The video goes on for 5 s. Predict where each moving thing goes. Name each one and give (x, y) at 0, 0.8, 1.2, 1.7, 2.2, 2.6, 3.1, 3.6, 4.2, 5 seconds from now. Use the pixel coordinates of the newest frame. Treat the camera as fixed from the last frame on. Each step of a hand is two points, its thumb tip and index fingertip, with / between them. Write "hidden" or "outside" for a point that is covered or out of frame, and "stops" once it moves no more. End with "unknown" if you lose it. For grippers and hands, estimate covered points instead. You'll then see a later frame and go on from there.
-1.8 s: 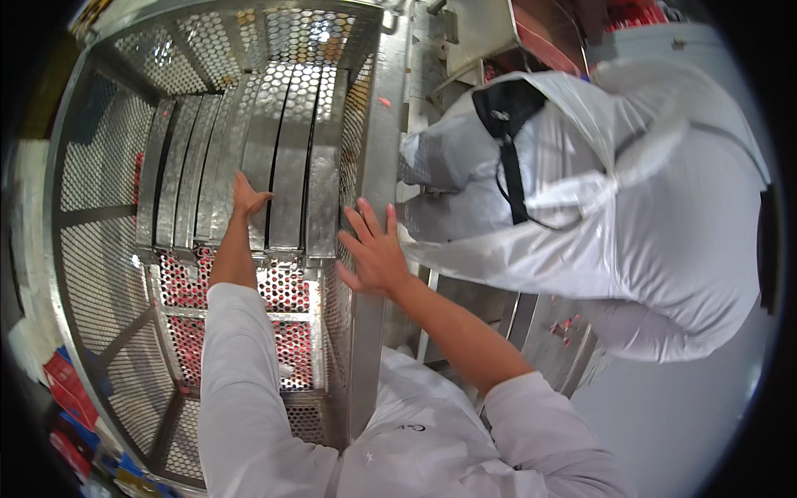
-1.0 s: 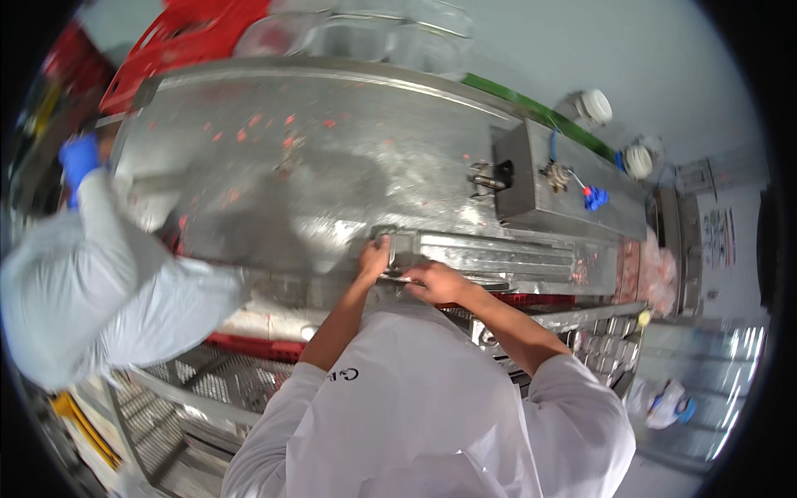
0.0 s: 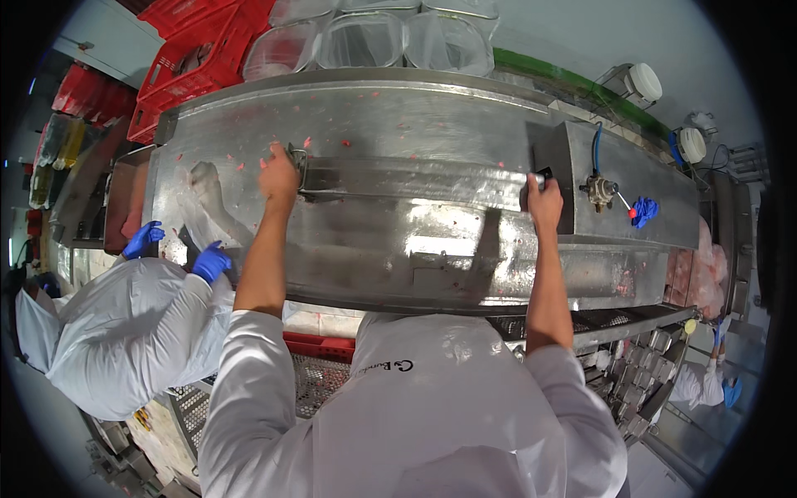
long steel ham mold: (417, 182) (423, 182) (423, 182) (423, 182) (423, 182) (423, 182) (423, 182) (423, 182) (396, 178) (318, 392)
long steel ham mold: hidden hidden hidden (580, 366) (610, 409) (566, 295) (468, 278) (508, 261) (513, 275) hidden
valve lever with red knob: (631, 213) (603, 209) (596, 178) (614, 193) (629, 206) (635, 220) stops
left hand: (297, 154)/(284, 147) (598, 210)/(599, 187) (594, 172)/(596, 161) (609, 198)/(618, 191) (641, 220)/(649, 211) (567, 235)/(595, 264) (470, 238)/(481, 248) (377, 222)/(369, 240) (304, 158)/(293, 154) (287, 439)/(282, 423)
right hand: (531, 179)/(545, 188) (577, 299)/(590, 300) (509, 343)/(512, 340) (569, 371)/(564, 376) (693, 412)/(682, 441) (562, 318)/(571, 311) (450, 274)/(459, 271) (419, 283)/(421, 282) (429, 206)/(434, 163) (382, 328)/(344, 307)

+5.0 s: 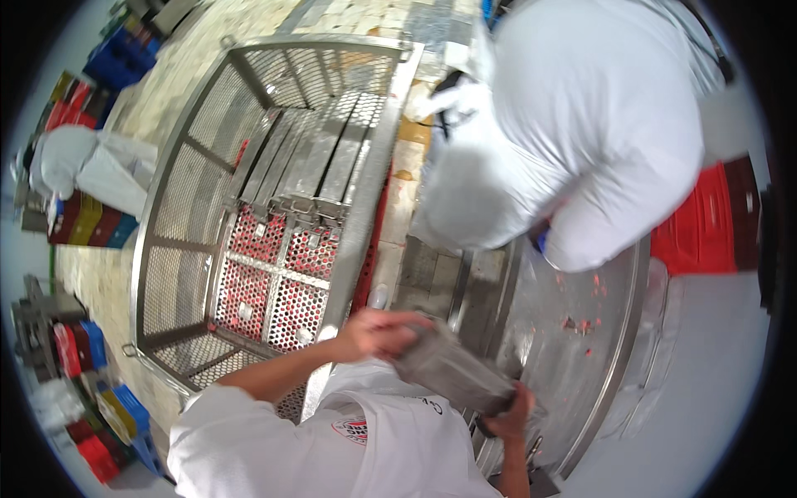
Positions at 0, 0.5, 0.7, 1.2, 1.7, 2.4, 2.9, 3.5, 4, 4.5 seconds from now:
long steel ham mold: (455, 371) (303, 231) (278, 173) (295, 146) (291, 140) hidden hidden hidden hidden hidden
long steel ham mold: hidden hidden hidden hidden hidden (471, 462) (523, 420) (548, 408) stops
left hand: (404, 340)/(423, 330) (303, 276)/(293, 240) (276, 224)/(262, 204) (294, 164)/(281, 156) (310, 203)/(307, 199) (502, 403)/(488, 396) (586, 366)/(583, 356) (554, 395)/(570, 383) outside outside
right hand: (486, 408)/(514, 383) (329, 248)/(310, 217) (346, 187)/(356, 157) (349, 200)/(360, 173) (346, 199)/(353, 184) (464, 495)/(463, 496) (471, 485)/(459, 485) (522, 470)/(517, 474) outside (293, 445)/(290, 442)

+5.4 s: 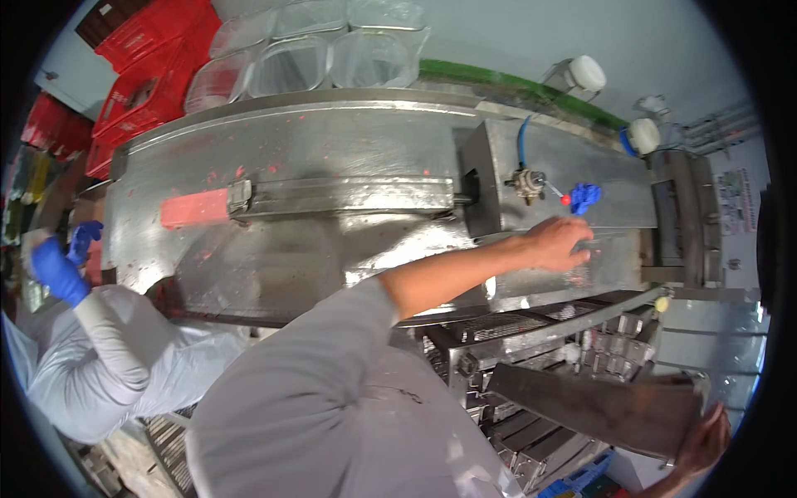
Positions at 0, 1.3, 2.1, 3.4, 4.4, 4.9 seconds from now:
long steel ham mold: (342, 195) (342, 195) (276, 187) (258, 479) (255, 459) (247, 462)
long steel ham mold: (598, 408) (425, 265) (425, 265) hidden hidden hidden
left hand: (582, 257)/(586, 238) (270, 216)/(251, 202) (174, 167)/(170, 186) (277, 478)/(275, 486) (291, 472)/(301, 469) (293, 469)/(303, 464)
right hand: (704, 419)/(704, 413) (323, 272)/(322, 258) (332, 213)/(335, 157) (225, 437)/(204, 437) (224, 436)/(211, 432) (227, 434)/(211, 432)

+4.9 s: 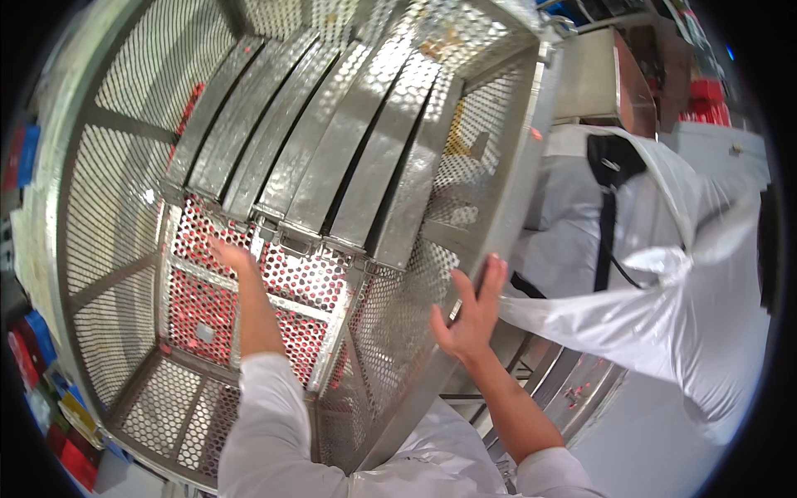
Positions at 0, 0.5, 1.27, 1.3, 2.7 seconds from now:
long steel ham mold: hidden (533, 478) (475, 493) (480, 488) outside
left hand: (216, 232)/(216, 237) (409, 493)/(428, 480) (526, 460)/(518, 460) (532, 458)/(525, 456) outside
right hand: (437, 309)/(458, 273) (512, 465)/(513, 458) outside outside outside

